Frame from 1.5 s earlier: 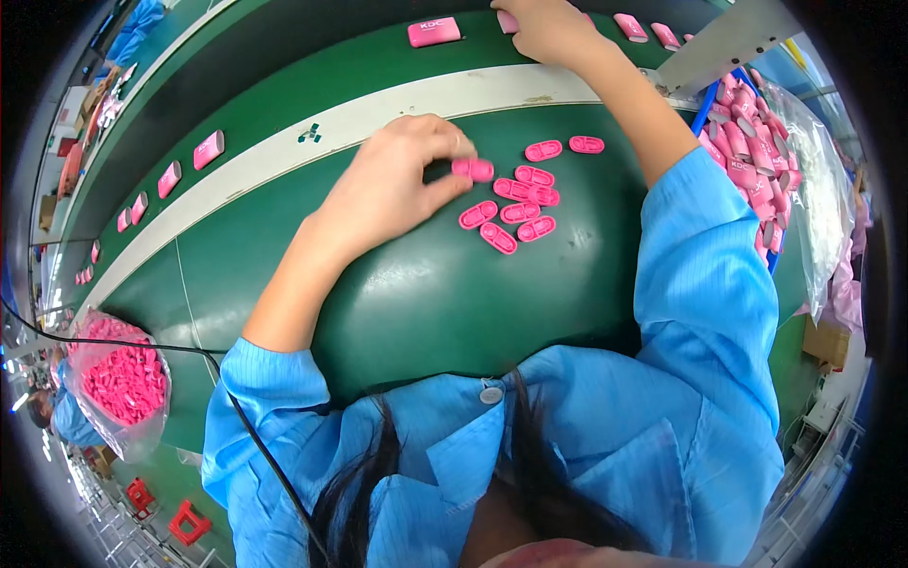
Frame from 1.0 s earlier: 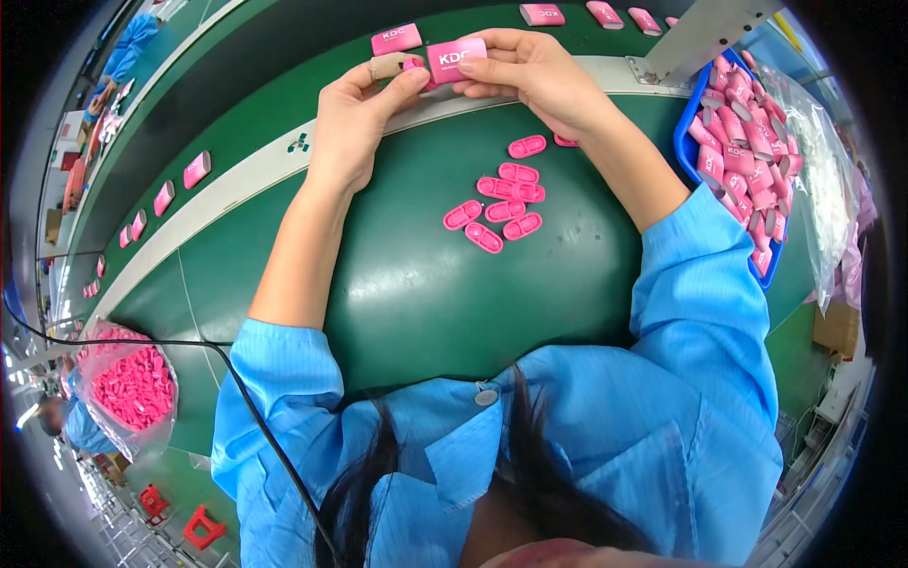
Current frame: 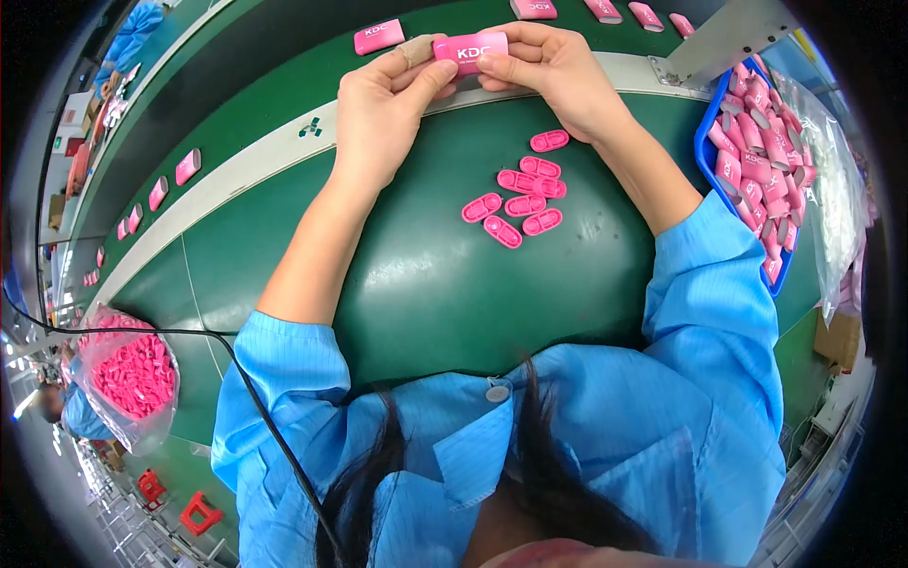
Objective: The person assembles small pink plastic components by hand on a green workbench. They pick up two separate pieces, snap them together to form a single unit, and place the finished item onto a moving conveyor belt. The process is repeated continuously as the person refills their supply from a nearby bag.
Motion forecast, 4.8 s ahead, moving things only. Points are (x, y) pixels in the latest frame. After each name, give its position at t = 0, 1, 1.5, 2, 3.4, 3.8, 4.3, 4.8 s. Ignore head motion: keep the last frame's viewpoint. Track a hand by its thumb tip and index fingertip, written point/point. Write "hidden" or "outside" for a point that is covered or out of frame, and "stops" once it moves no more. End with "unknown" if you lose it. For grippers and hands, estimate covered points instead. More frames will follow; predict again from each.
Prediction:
pink KDC shell: (472, 53) (416, 15) (333, 61) stops
pink KDC shell: (533, 7) (499, 6) (479, 7) (471, 41) (445, 59) (426, 27) (406, 33) (406, 33)
pink KDC shell: (603, 9) (603, 9) (603, 9) (603, 9) hidden hidden (473, 22) (471, 50)
pink oval cap: (549, 141) (549, 141) (486, 90) (419, 55) (425, 57) hidden hidden hidden
pink oval cap: (481, 207) (481, 207) (481, 207) (481, 207) (481, 207) (481, 207) (459, 81) (434, 70)
left hand: (449, 61)/(445, 43) (425, 58)/(423, 22) (499, 94)/(490, 70) (430, 67)/(435, 58) (428, 69)/(417, 30) (470, 180)/(465, 148) (468, 98)/(459, 68) (424, 63)/(437, 52)
right hand: (482, 59)/(474, 45) (423, 22)/(435, 24) (479, 2)/outside (482, 43)/(468, 39) (459, 59)/(453, 46) (435, 6)/outside (477, 32)/(471, 11) (476, 61)/(466, 46)

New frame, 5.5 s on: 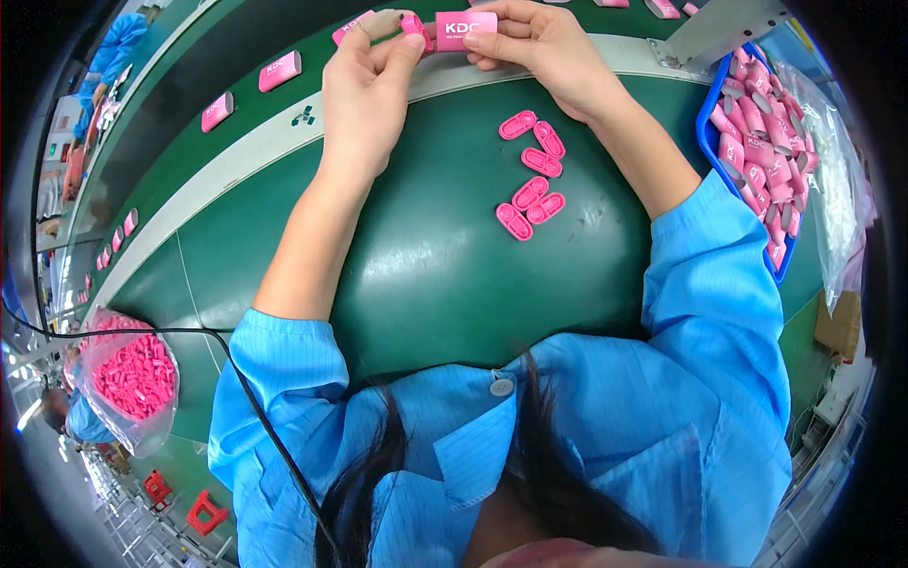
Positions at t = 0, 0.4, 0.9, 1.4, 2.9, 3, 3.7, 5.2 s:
pink KDC shell: (465, 30) (469, 37) (426, 29) (331, 54) stops
pink KDC shell: hidden hidden hidden (441, 2) (425, 27) (423, 27) (389, 30) (389, 30)
pink oval cap: (413, 28) (432, 36) hidden hidden hidden hidden hidden hidden
pink oval cap: (516, 125) (516, 125) (516, 125) (537, 124) (402, 32) (402, 32) hidden hidden
left hand: (418, 41)/(412, 23) (440, 47)/(430, 29) (407, 46)/(390, 0) (529, 126)/(525, 103) (421, 49)/(416, 12) (432, 56)/(439, 21) (611, 211)/(622, 166) (124, 389)/(105, 393)
right hand: (468, 41)/(456, 28) (473, 47)/(458, 29) (426, 32)/(421, 28) (435, 5)/outside (430, 28)/(431, 19) (425, 19)/(429, 8) (519, 9)/outside (197, 234)/(176, 209)

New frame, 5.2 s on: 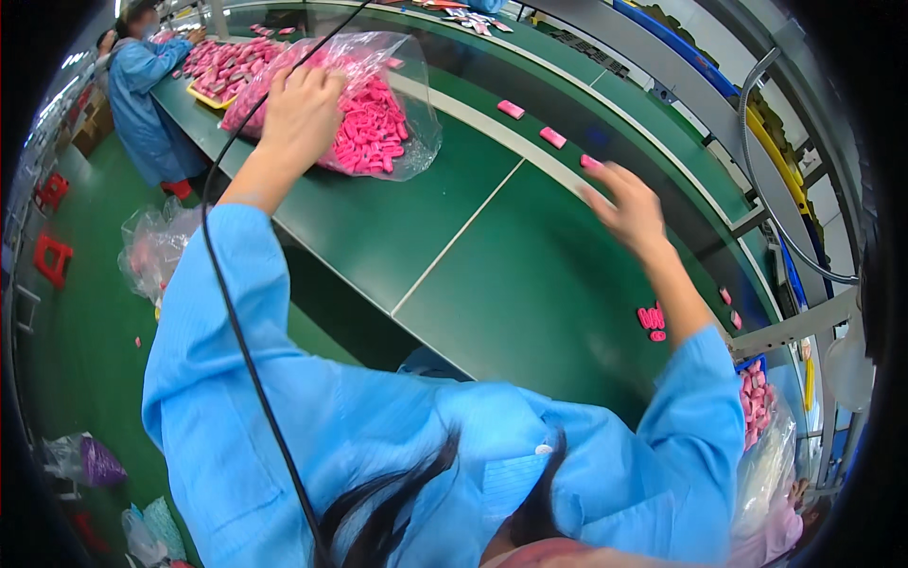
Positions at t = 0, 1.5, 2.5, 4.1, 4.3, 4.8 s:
clear bag of pink caps: (340, 111) (397, 170) (406, 165) (422, 157) stops
heap of pink oval caps: hidden (482, 221) (639, 324) (645, 333) stops
left hand: (339, 100)/(334, 70) (493, 257)/(490, 175) (551, 233)/(547, 193) (675, 261)/(677, 258) (672, 271)/(683, 268) (688, 288)/(701, 294)
right hand: (587, 192)/(593, 170) (464, 182)/(460, 160) (611, 335)/(621, 298) (722, 395)/(728, 376) (761, 403)/(769, 388) (694, 304)/(693, 298)

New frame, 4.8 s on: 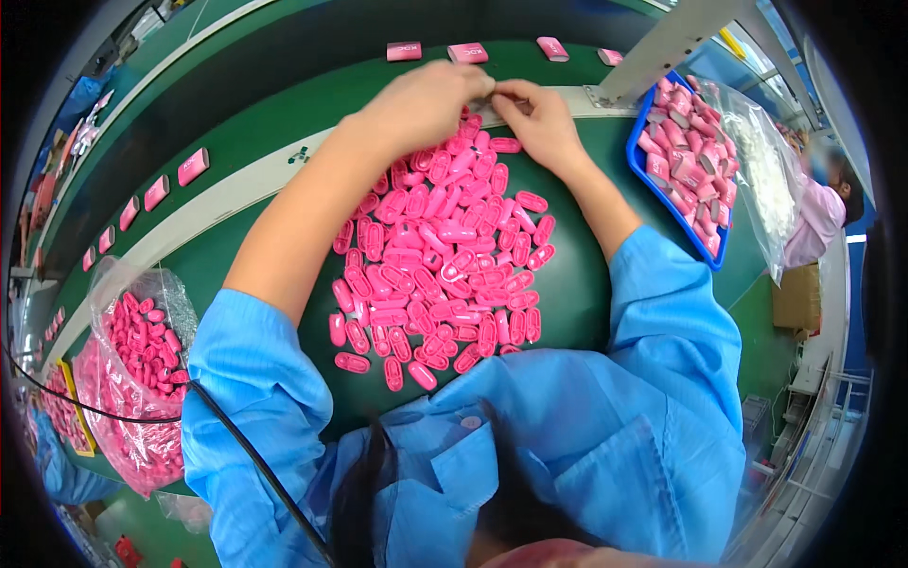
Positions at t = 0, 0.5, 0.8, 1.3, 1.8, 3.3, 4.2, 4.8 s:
pink KDC shell: (404, 51) (404, 51) (384, 46) (395, 77) (399, 77) (234, 137) stops
pink KDC shell: (467, 53) hidden hidden hidden hidden (431, 63) (422, 76) (387, 78)
pink oval cap: hidden hidden hidden hidden hidden (390, 89) (397, 77) (370, 85)
left hand: (460, 100)/(489, 84) (372, 81)/(375, 65) (358, 88)/(361, 71) (372, 87)/(371, 73) (379, 91)/(369, 76) (394, 97)/(388, 87) (394, 88)/(396, 76) (372, 94)/(361, 62)
right hand: (494, 102)/(489, 93) (407, 43)/(402, 33) (383, 57)/(380, 38) (403, 82)/(397, 69) (413, 84)/(406, 59) (419, 80)/(414, 68) (429, 84)/(417, 70) (391, 83)/(389, 75)

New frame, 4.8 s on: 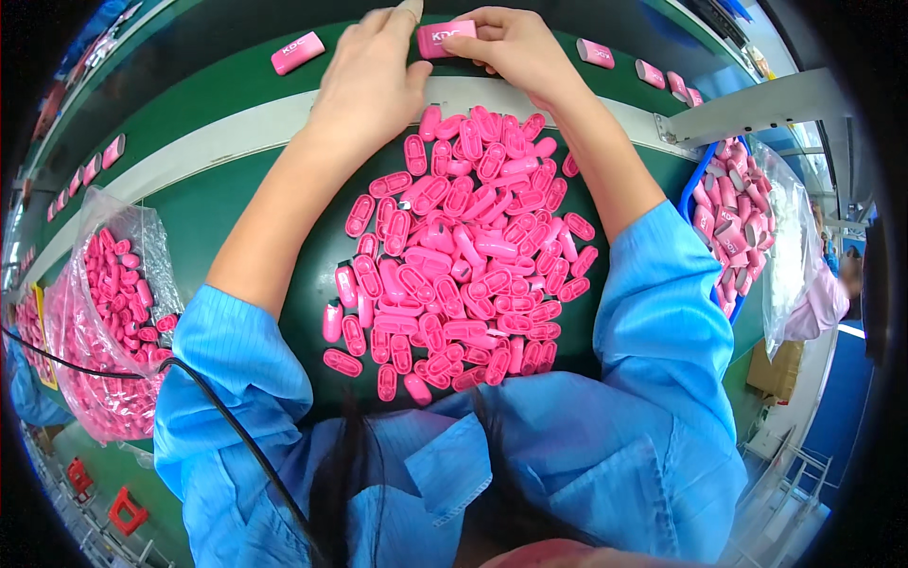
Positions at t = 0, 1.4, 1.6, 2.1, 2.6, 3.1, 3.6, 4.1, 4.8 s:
pink KDC shell: (447, 38) (192, 111) stops
pink KDC shell: hidden (495, 63) (501, 61) (488, 58) (324, 54) stops
pink KDC shell: (596, 53) (596, 53) (596, 53) (544, 38) (508, 31) (504, 70) (500, 65) (492, 62) (349, 41)
pink KDC shell: (650, 72) (650, 72) (650, 72) (650, 72) (650, 72) (650, 72) (650, 72) (650, 72) (529, 32)
pink oval cap: hidden hidden hidden hidden (477, 114) (455, 54) (463, 53) (462, 56) hidden
pink oval cap: hidden hidden hidden hidden hidden (431, 116) (431, 116) (438, 101) (448, 80)
left hand: (425, 51)/(423, 12) (458, 59)/(460, 47) (459, 66)/(456, 54) (464, 87)/(459, 37) (491, 119)/(473, 100) (456, 66)/(453, 33) (463, 68)/(459, 55) (467, 85)/(459, 37) (450, 90)/(454, 65)
right hand: (448, 45)/(447, 35) (495, 66)/(486, 48) (504, 68)/(500, 41) (488, 56)/(483, 42) (517, 36)/(504, 5) (503, 68)/(493, 59) (502, 67)/(493, 49) (490, 66)/(482, 50) (525, 43)/(518, 13)

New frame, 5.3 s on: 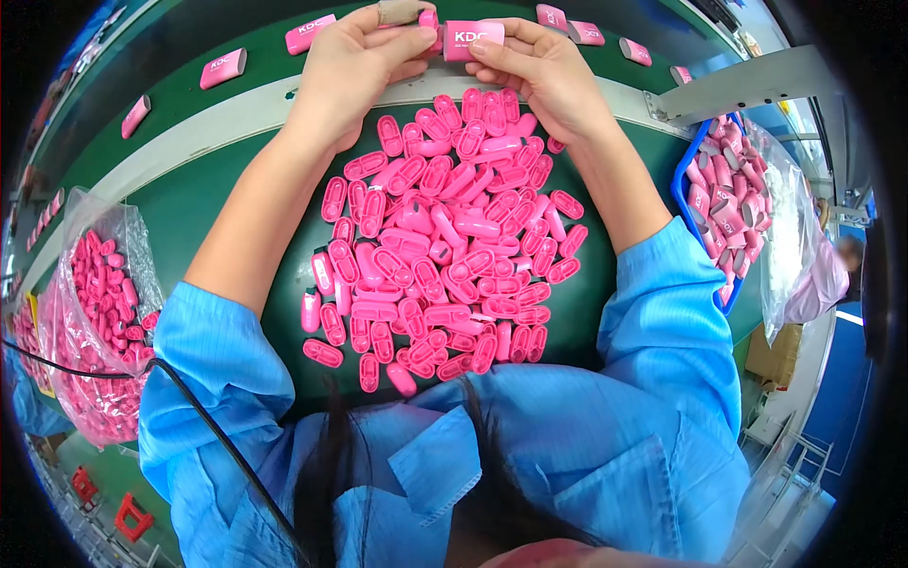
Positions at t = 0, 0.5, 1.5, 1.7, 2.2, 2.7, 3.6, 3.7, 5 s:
pink KDC shell: (474, 40) (479, 36) (424, 13) stops
pink KDC shell: (552, 17) (552, 17) (496, 12) (489, 12) (513, 31) (454, 49) (453, 24) (451, 25) hidden
pink KDC shell: (586, 33) (586, 33) (586, 33) (586, 33) (586, 33) (586, 33) hidden hidden (422, 48)
pink oval cap: (389, 135) (389, 135) (391, 135) (385, 137) (439, 64) (404, 25) (424, 23) (425, 24) hidden
left hand: (425, 35)/(428, 18) (437, 42)/(439, 26) (385, 126)/(419, 104) (384, 128)/(405, 99) (444, 73)/(448, 60) (406, 33)/(412, 22) (439, 51)/(425, 4) (439, 56)/(420, 3) (374, 18)/(384, 8)
right hand: (481, 44)/(470, 34) (486, 44)/(481, 28) outside (502, 16)/outside (525, 44)/(507, 6) (459, 62)/(460, 55) (463, 33)/(453, 27) (459, 31)/(450, 22) (431, 65)/(420, 30)

